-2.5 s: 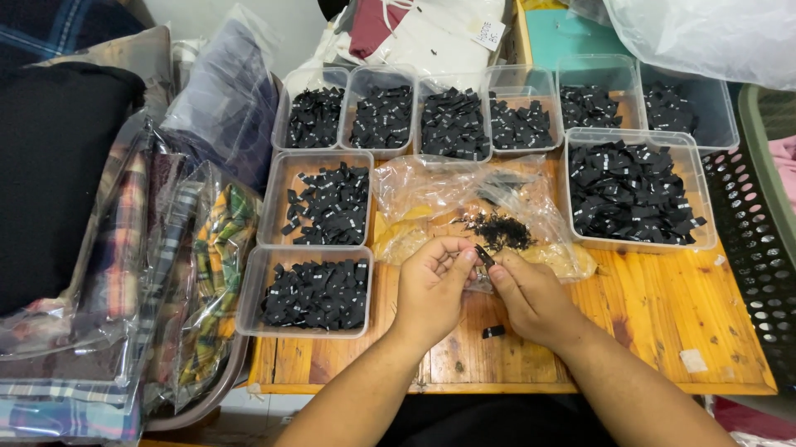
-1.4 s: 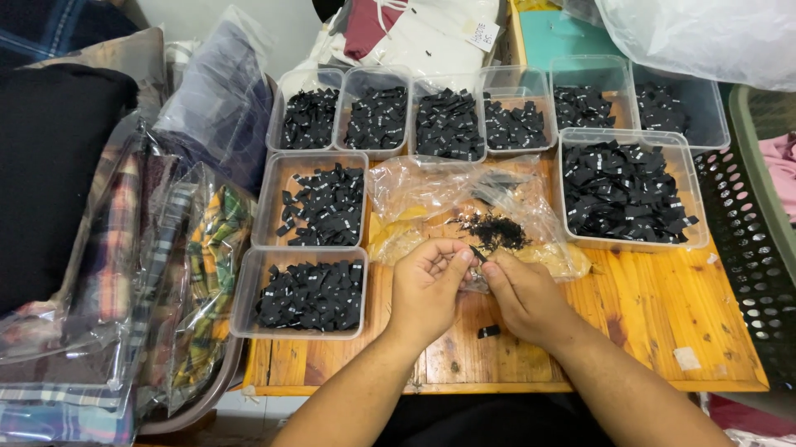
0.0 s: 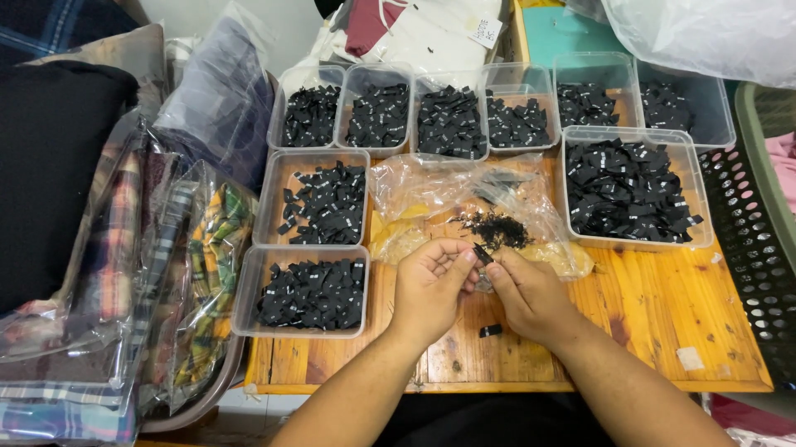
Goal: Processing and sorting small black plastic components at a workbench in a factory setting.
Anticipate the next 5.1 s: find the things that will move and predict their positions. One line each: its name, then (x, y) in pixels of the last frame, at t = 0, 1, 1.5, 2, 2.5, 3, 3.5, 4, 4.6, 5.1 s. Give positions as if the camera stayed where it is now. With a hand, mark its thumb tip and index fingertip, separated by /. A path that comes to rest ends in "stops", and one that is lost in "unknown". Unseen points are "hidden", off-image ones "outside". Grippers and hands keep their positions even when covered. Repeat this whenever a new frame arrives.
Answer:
black thread snips: (484, 257) (483, 256) (512, 258) (488, 255) (485, 256) (484, 255) (485, 256) (492, 250) (496, 244) (513, 256)
left hand: (471, 251)/(476, 251) (472, 253)/(476, 253) (471, 248)/(477, 244) (473, 253)/(478, 251) (472, 255)/(477, 252) (471, 254)/(476, 252) (472, 255)/(476, 252) (472, 251)/(477, 249) (450, 250)/(470, 238) (452, 255)/(472, 242)
right hand: (493, 265)/(488, 280) (491, 265)/(489, 283) (504, 257)/(492, 256) (496, 263)/(485, 277) (493, 265)/(486, 279) (493, 263)/(485, 278) (492, 264)/(486, 279) (500, 260)/(490, 275) (507, 252)/(493, 267) (493, 252)/(495, 248)

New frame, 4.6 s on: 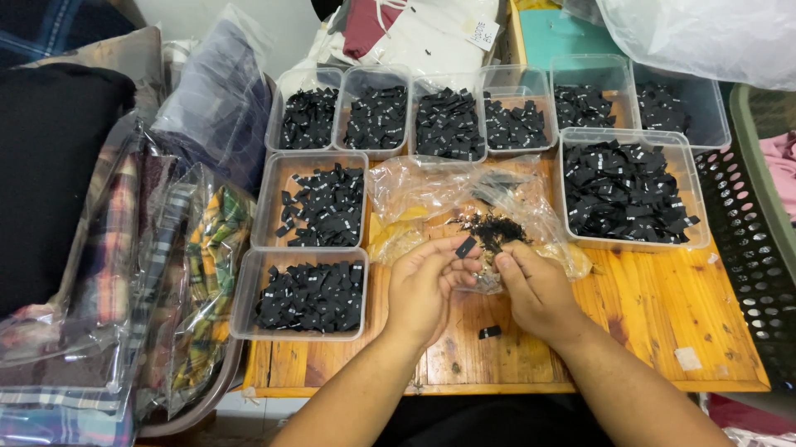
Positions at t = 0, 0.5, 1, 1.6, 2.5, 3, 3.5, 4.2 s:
black thread snips: (495, 246) (512, 258) (510, 251) (538, 193) (366, 220) (517, 246) (538, 266) (529, 264)
small black label: (465, 247) (467, 248) (477, 252) (493, 203) (344, 214) hidden hidden hidden
small black label: (490, 332) (490, 332) (490, 332) (490, 332) hidden hidden hidden (492, 272)
left hand: (449, 251)/(469, 240) (451, 256)/(471, 243) (469, 260)/(480, 244) (484, 280)/(494, 273) (496, 336)/(502, 342) (487, 318)/(497, 307) (497, 339)/(501, 330) (486, 276)/(489, 288)
right hand: (506, 253)/(492, 268) (491, 254)/(494, 250) (489, 252)/(488, 248) (506, 203)/(509, 209) (358, 219)/(351, 203) (497, 243)/(486, 235) (509, 264)/(497, 256) (505, 271)/(496, 265)

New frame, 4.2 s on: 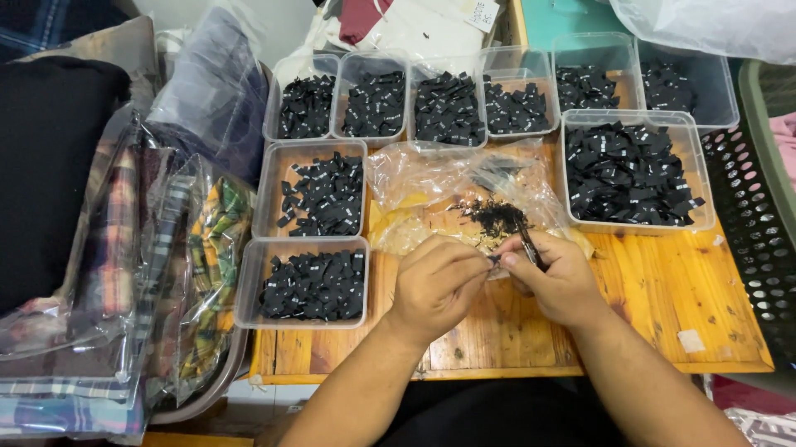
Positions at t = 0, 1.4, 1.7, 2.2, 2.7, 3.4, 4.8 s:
black thread snips: (531, 250) (506, 242) (492, 242) (487, 247) (486, 248) (491, 244) (496, 239)
small black label: (494, 258) (477, 235) stops
left hand: (487, 262)/(490, 273) (474, 240)/(476, 229) (468, 237)/(470, 231) (474, 244)/(477, 240) (476, 246)/(479, 241) (473, 244)/(476, 240) (470, 239)/(471, 226)
right hand: (507, 257)/(498, 251) (517, 246)/(489, 256) (499, 251)/(488, 269) (494, 255)/(489, 273) (495, 255)/(490, 273) (501, 252)/(495, 273) (506, 248)/(495, 266)

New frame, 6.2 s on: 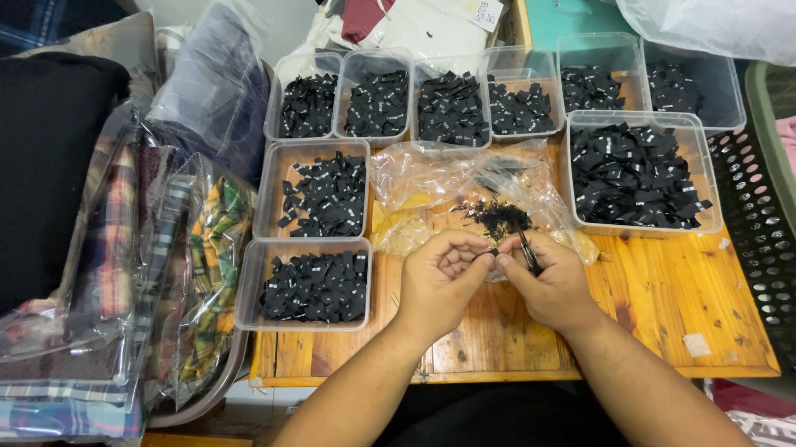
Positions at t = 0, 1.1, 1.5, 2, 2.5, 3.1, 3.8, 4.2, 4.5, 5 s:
black thread snips: (529, 255) (489, 250) stops
small black label: (491, 252) (476, 243) stops
left hand: (488, 254)/(488, 240) (472, 245)/(477, 242) stops
right hand: (500, 255)/(499, 250) (498, 261)/(490, 271) stops

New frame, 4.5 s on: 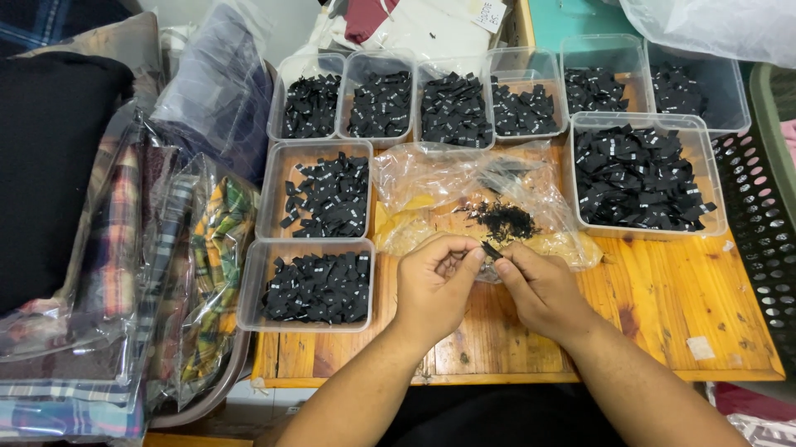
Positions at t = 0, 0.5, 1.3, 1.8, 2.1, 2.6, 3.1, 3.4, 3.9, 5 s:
black thread snips: (493, 252) (494, 249) (502, 241) (509, 240) (505, 240) (506, 240) (509, 237) (514, 239) (528, 261) (599, 188)
small black label: (483, 246) (483, 245) (473, 241) (425, 236) (395, 232) (385, 228) hidden hidden hidden hidden
left hand: (481, 250)/(483, 249) (477, 245)/(482, 241) (476, 246)/(476, 229) (467, 253)/(464, 244) (381, 240)/(389, 220) (377, 235)/(382, 211) (313, 119)/(316, 108) (319, 121)/(317, 112) (471, 155)/(473, 117) (526, 244)/(532, 223)
right hand: (501, 258)/(494, 276) (505, 254)/(498, 273) (513, 249)/(501, 264) (517, 247)/(506, 258) (515, 245)/(503, 254) (515, 246)/(504, 254) (516, 247)/(506, 252) (516, 247)/(506, 248) (507, 257)/(510, 244) (607, 196)/(595, 184)

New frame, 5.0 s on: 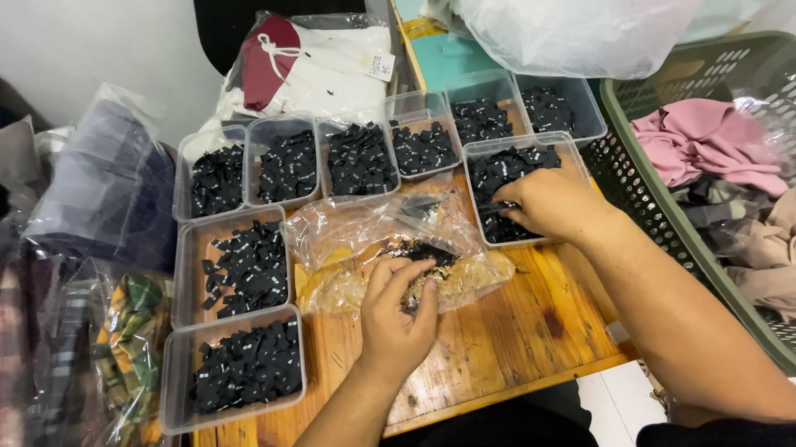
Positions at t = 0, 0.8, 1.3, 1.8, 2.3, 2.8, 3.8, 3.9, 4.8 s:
black thread snips: (500, 206) (524, 184) (535, 164) (442, 305) (443, 326) (458, 311) (478, 290) (481, 286) (464, 290)
handful of black labels: hidden hidden (508, 193) (418, 310) (416, 346) (432, 348) stops
clear plastic bag with trimmings: (396, 248) (396, 248) (396, 248) (396, 248) (396, 248) (393, 254) (389, 259) stops
left hand: (431, 280)/(433, 259) (424, 278)/(429, 256) (406, 279)/(419, 260) (332, 277)/(357, 252) (348, 276)/(369, 258) (403, 337)/(411, 327) (414, 349)/(415, 342) (414, 349)/(414, 344) (418, 310)/(418, 296)
right hand: (507, 213)/(497, 203) (505, 193)/(503, 192) (501, 185)/(504, 180) (431, 326)/(429, 319) (432, 334)/(421, 325) (435, 312)/(429, 316) (452, 285)/(447, 283) (453, 281)/(448, 280) (435, 301)/(432, 295)

